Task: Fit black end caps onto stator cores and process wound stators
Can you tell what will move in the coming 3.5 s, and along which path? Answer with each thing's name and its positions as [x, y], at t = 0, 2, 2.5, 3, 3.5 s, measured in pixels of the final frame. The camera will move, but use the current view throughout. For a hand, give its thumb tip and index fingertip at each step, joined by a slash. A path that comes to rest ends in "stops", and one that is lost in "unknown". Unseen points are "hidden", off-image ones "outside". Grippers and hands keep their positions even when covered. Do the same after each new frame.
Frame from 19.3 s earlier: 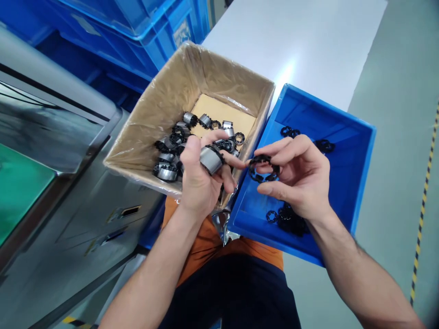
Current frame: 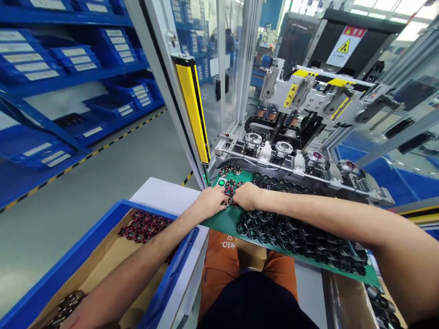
red wound stator: [316, 157] [337, 142] [215, 214] hidden hidden
red wound stator: [348, 166] [382, 284] [231, 203] hidden hidden
left hand: [225, 206]/[224, 207] [334, 158]/[316, 156] [219, 220]/[213, 224] [225, 222]/[227, 218] outside

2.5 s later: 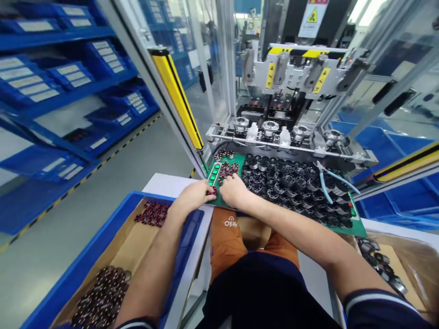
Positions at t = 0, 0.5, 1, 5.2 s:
left hand: [215, 197]/[211, 201] [218, 194]/[221, 192] [340, 283]/[334, 282] unknown
right hand: [221, 198]/[223, 193] [273, 260]/[261, 245] [397, 293]/[401, 288] [323, 134]/[323, 121]

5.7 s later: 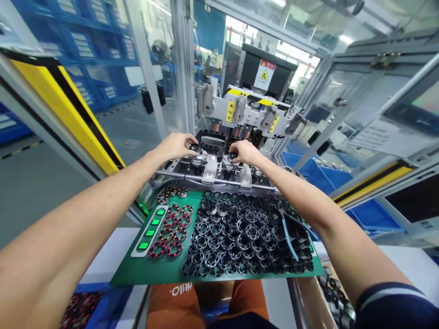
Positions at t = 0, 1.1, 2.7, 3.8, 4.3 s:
silver stator core with black caps: [194, 147] [198, 154] [200, 158] hidden hidden
left hand: [195, 155]/[196, 145] [195, 154]/[200, 146] [202, 164]/[201, 149] unknown
right hand: [232, 160]/[230, 154] [232, 161]/[228, 154] [230, 170]/[228, 153] [347, 290]/[350, 284] [337, 283]/[340, 283]

